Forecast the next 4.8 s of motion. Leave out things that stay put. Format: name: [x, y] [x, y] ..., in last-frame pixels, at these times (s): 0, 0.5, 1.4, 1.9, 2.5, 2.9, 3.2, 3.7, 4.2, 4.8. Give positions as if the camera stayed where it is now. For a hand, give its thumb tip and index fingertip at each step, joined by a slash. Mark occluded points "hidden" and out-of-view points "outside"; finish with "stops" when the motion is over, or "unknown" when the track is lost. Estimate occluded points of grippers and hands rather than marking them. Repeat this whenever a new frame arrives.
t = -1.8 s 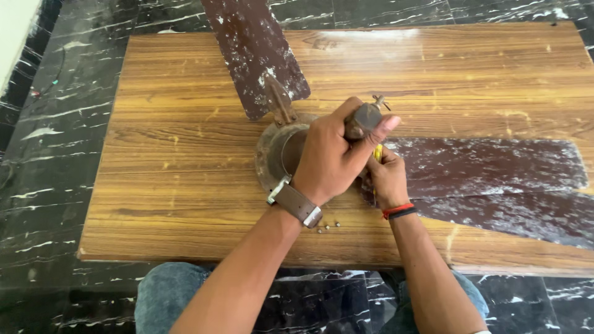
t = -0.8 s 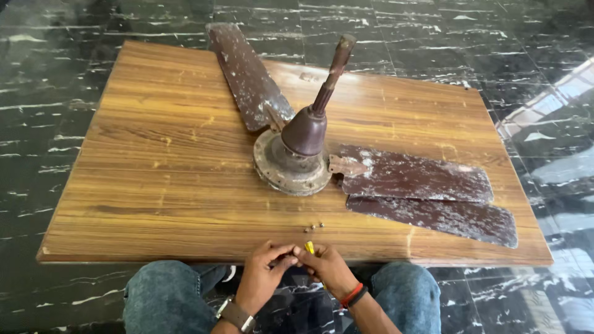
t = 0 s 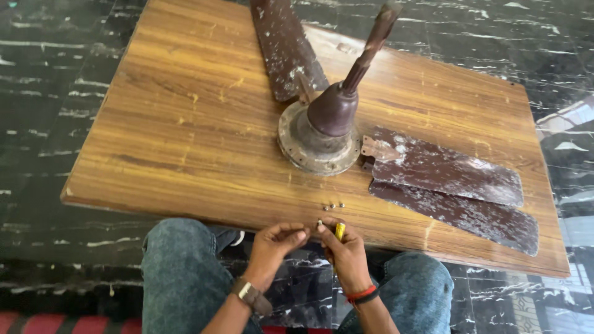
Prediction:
yellow screwdriver: [340, 232] [336, 223] [331, 227] [331, 227] [329, 224] [330, 224] [327, 225] [324, 227] [326, 228] [373, 214]
small metal screw: [319, 223] [317, 216] [311, 219] [311, 217] [308, 217] [311, 217] [306, 218] [304, 221] [307, 225] [306, 217]
left hand: [301, 234]/[303, 227] [294, 218]/[299, 218] [290, 221]/[295, 216] [288, 219]/[294, 223] [295, 224]/[298, 214] [288, 216]/[295, 219] [296, 224]/[298, 215] [301, 228]/[301, 217] [309, 231]/[310, 218] [307, 221]/[307, 213]
right hand: [323, 229]/[321, 221] [321, 220]/[316, 215] [315, 224]/[314, 218] [315, 222]/[313, 216] [313, 221]/[312, 215] [315, 221]/[312, 217] [310, 224]/[309, 218] [310, 226]/[306, 220] [314, 221]/[313, 237] [368, 200]/[358, 204]

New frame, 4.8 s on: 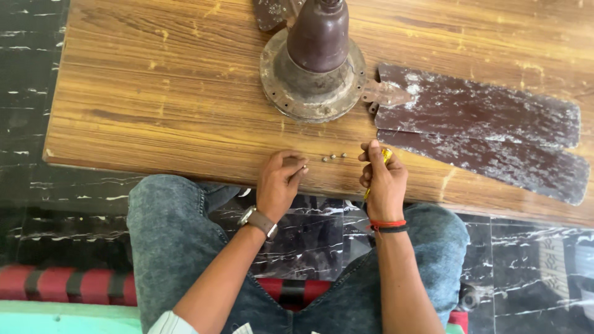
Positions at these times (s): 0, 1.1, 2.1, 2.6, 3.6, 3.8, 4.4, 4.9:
yellow screwdriver: [381, 161] [381, 158] [352, 136] [313, 155] [357, 136] [355, 136] [336, 139] [353, 133]
left hand: [306, 171]/[306, 162] [299, 184]/[290, 172] [304, 175]/[296, 165] stops
right hand: [376, 144]/[364, 148] [421, 143]/[389, 146] [360, 148]/[358, 130] [321, 170]/[319, 152] [363, 147]/[361, 131] [357, 150]/[361, 134] [338, 154]/[343, 133] [357, 148]/[359, 129]

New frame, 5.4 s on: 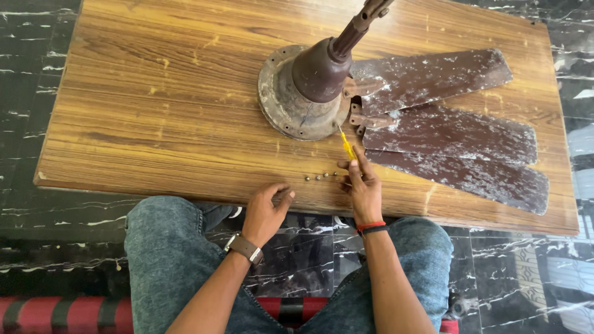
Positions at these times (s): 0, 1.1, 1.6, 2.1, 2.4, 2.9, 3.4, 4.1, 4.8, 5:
brown ceiling fan with downrod: [312, 84] [310, 97] [304, 86] [300, 85] [305, 83] stops
yellow screwdriver: [348, 147] [332, 156] [374, 142] [363, 113] [361, 115] [357, 101] [353, 105] stops
left hand: [293, 194]/[285, 187] [356, 14]/[336, 39] [346, 9]/[334, 27] [340, 9]/[333, 25] [342, 13]/[334, 27] [356, 25]/[341, 43] [357, 27]/[343, 38] [360, 31]/[343, 43] stops
right hand: [353, 164]/[354, 148] [332, 169]/[335, 152] [383, 143]/[381, 138] [367, 116]/[370, 105] [366, 116]/[372, 100] [358, 104]/[360, 80] [353, 110]/[356, 90] [361, 102]/[364, 84] [356, 104]/[366, 97] [356, 106]/[360, 95]

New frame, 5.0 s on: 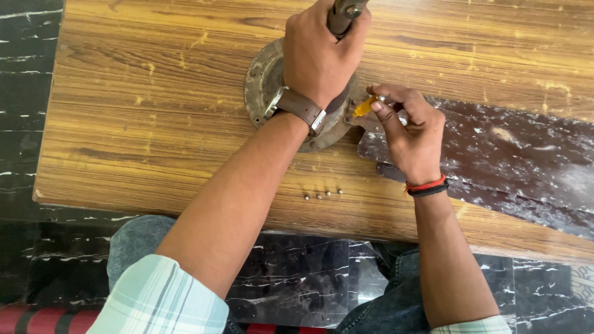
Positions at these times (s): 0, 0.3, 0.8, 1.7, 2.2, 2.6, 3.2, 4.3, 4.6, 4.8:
right hand: [373, 106]/[377, 92] [370, 107]/[380, 90] [379, 103]/[380, 86] [382, 102]/[389, 83] [377, 102]/[381, 85] [384, 99]/[380, 83] [391, 96]/[382, 84] [388, 96]/[374, 90] [386, 96]/[372, 91] [389, 95]/[383, 86]

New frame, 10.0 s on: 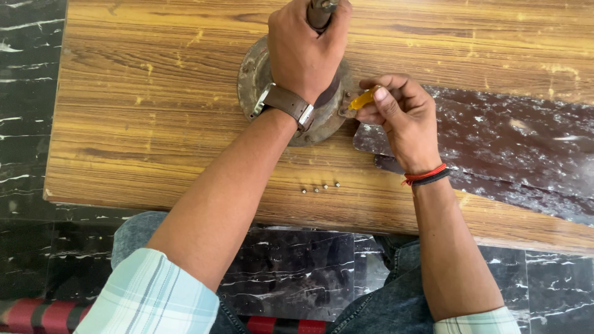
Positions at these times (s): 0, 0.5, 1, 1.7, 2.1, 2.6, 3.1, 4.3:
yellow screwdriver: [363, 99] [370, 95] [368, 92] [369, 93] [371, 94] [364, 97] [364, 99] [387, 100]
right hand: [381, 89]/[374, 80] [397, 83]/[388, 74] [391, 83]/[380, 68] [393, 83]/[381, 70] [400, 82]/[385, 72] [386, 90]/[379, 75] [387, 90]/[375, 81] [360, 105]/[374, 98]

